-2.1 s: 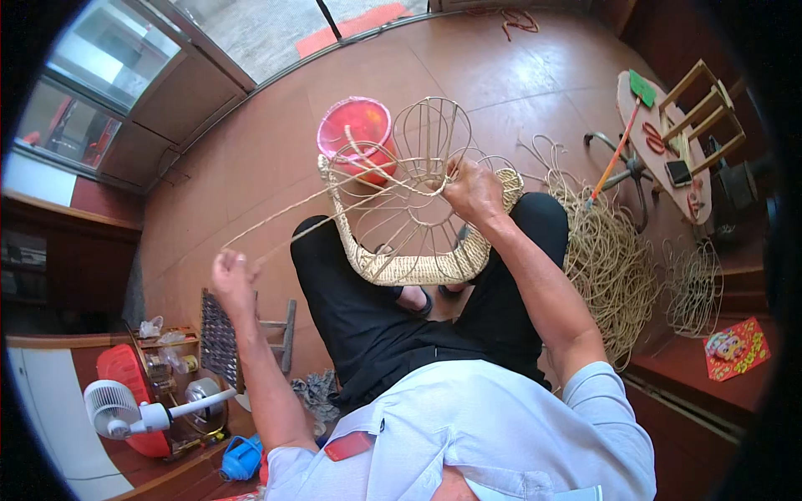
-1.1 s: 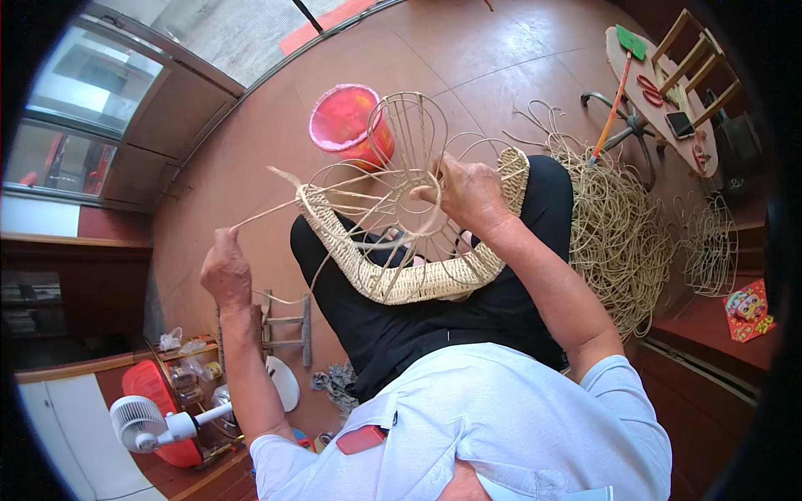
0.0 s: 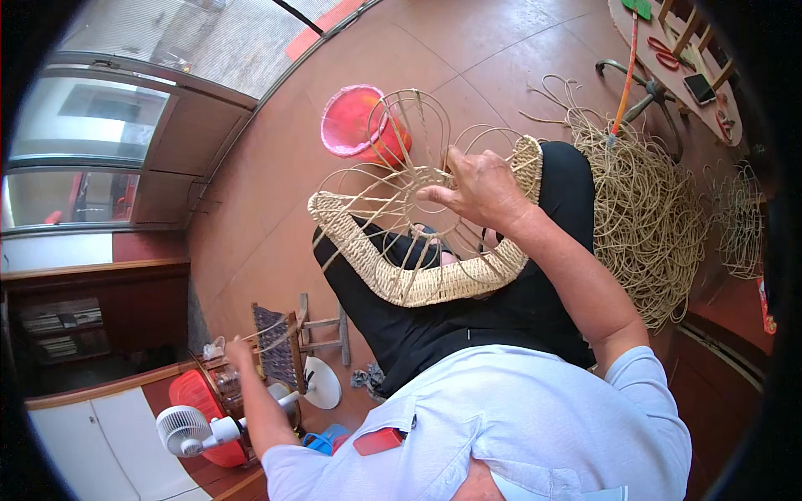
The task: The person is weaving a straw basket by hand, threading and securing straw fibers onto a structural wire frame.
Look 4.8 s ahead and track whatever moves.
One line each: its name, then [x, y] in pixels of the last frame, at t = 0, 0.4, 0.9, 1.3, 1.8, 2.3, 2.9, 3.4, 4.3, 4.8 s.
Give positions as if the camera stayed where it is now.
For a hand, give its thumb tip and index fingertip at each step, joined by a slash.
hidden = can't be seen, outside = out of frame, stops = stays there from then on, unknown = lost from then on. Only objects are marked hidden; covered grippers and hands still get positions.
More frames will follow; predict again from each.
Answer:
long straw weaving strand: [278, 328] [354, 194] [359, 197] [352, 253] [386, 231] [399, 247] [354, 199] [372, 189] [292, 211] [299, 212]
left hand: [236, 331]/[235, 336] [335, 212]/[321, 207] [333, 219]/[326, 217] [261, 286]/[257, 279] [366, 264]/[358, 264] [390, 278]/[386, 281] [330, 204]/[325, 201] [354, 211]/[356, 190] [424, 284]/[424, 268] [367, 264]/[370, 255]
right hand: [421, 194]/[459, 171] [429, 191]/[458, 167] [451, 197]/[462, 132] [460, 185]/[458, 138] [426, 191]/[413, 182] [411, 198]/[404, 162] [408, 192]/[396, 147] [407, 192]/[395, 147] [413, 218]/[389, 161] [410, 216]/[392, 164]

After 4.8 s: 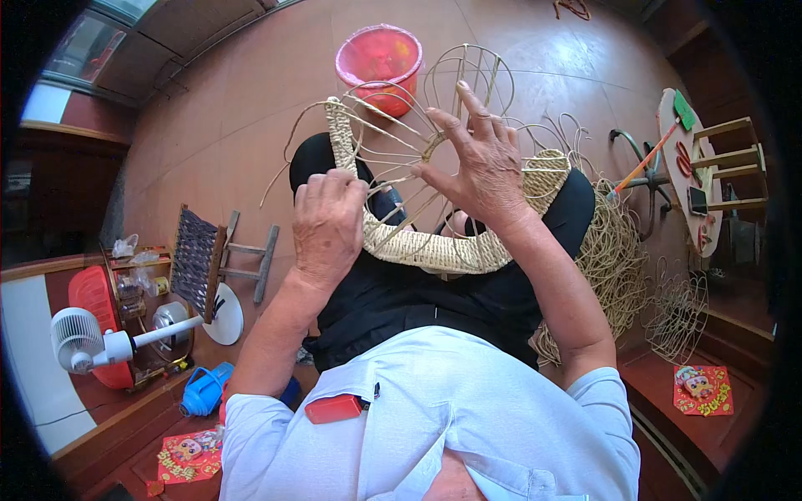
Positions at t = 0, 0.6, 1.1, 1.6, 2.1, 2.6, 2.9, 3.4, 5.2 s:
partly woven wire basket frame: [436, 173] [436, 174] [434, 173] [439, 172] [437, 173] [437, 171] [439, 170] [440, 169] [450, 88]
long straw weaving strand: [305, 113] [308, 110] [374, 164] [384, 189] [371, 168] [371, 163] [371, 160] [368, 159] [360, 137]
left hand: [353, 198]/[361, 190] [371, 205]/[363, 202] [456, 252]/[455, 251] [441, 283]/[445, 275] [370, 244]/[371, 236] [384, 249]/[382, 240] [390, 244]/[383, 240] [448, 246]/[441, 246] [317, 159]/[291, 123]
right hand: [418, 169]/[430, 110] [416, 168]/[430, 110] [420, 170]/[428, 112] [434, 181]/[428, 108] [432, 182]/[428, 106] [430, 180]/[426, 106] [428, 179]/[426, 105] [430, 178]/[426, 105] [462, 69]/[489, 60]

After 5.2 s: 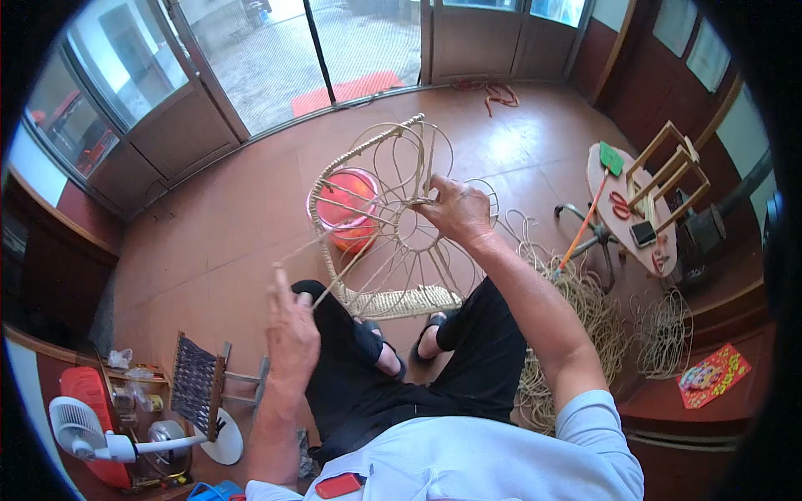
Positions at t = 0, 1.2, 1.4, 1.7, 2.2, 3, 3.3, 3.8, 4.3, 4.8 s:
partly woven wire basket frame: [403, 223] [394, 256] [398, 255] [401, 280] [413, 283] stops
long straw weaving strand: [336, 278] [250, 387] [248, 391] [244, 397] [239, 407] [365, 292] [365, 296] [354, 269] [375, 247] [384, 256]
left hand: [304, 298]/[281, 269] [295, 314]/[289, 296] [307, 290]/[304, 265] [302, 250]/[315, 224] [320, 260]/[321, 244] [337, 313]/[337, 319] [340, 315]/[339, 322] [323, 274]/[325, 278] [356, 237]/[360, 230] [364, 249]/[373, 246]
right hand: [410, 205]/[431, 190] [410, 240]/[430, 232] [410, 250]/[429, 245] [412, 305]/[423, 293] [438, 313]/[447, 285] [428, 264]/[423, 251] [413, 272]/[401, 260] [419, 272]/[400, 257] stops

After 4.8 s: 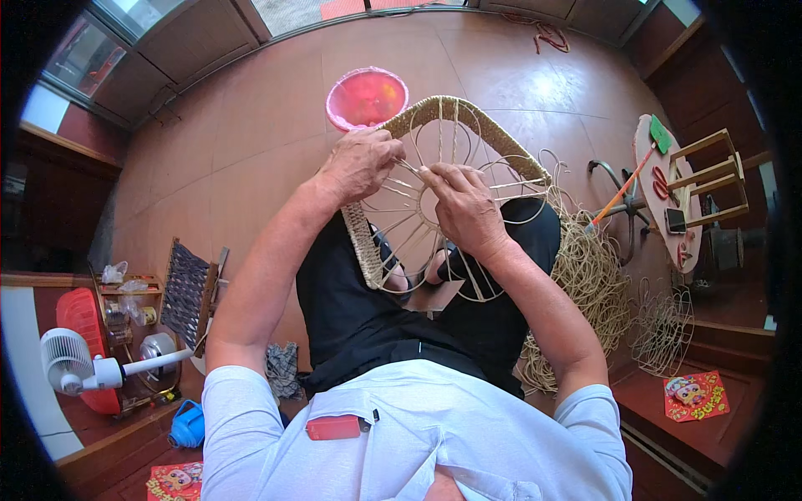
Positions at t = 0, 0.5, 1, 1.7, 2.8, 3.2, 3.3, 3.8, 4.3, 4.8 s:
long straw weaving strand: [409, 168] [302, 161] [292, 172] [289, 187] [400, 190] [375, 205] [358, 205] [304, 162] [309, 131] [321, 132]
left hand: [387, 157]/[397, 155] [400, 212]/[405, 204] [396, 235]/[403, 219] [392, 237]/[397, 228] [389, 258]/[392, 240] [361, 268]/[365, 255] [344, 245]/[345, 234] [352, 186]/[357, 169] [381, 193]/[388, 184] [388, 208]/[395, 195]
right hand: [446, 199]/[424, 169] [449, 196]/[432, 170] [447, 198]/[425, 178] [430, 187]/[414, 171] [509, 140]/[508, 123] [420, 193]/[421, 163] [420, 192]/[421, 163] [420, 187]/[422, 162] [418, 187]/[423, 162] [424, 183]/[425, 167]

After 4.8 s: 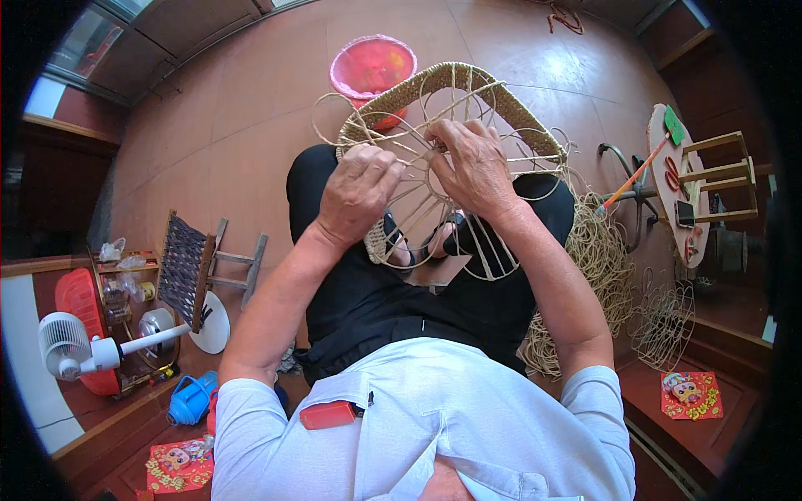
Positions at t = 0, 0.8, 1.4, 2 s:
long straw weaving strand: [323, 96] [367, 213] [307, 172] [253, 218]
left hand: [393, 177]/[401, 164] [367, 280]/[365, 266] [290, 213]/[283, 199] [388, 215]/[387, 201]
right hand: [432, 153]/[433, 136] [427, 184]/[425, 134] [417, 180]/[421, 124] [418, 181]/[422, 125]

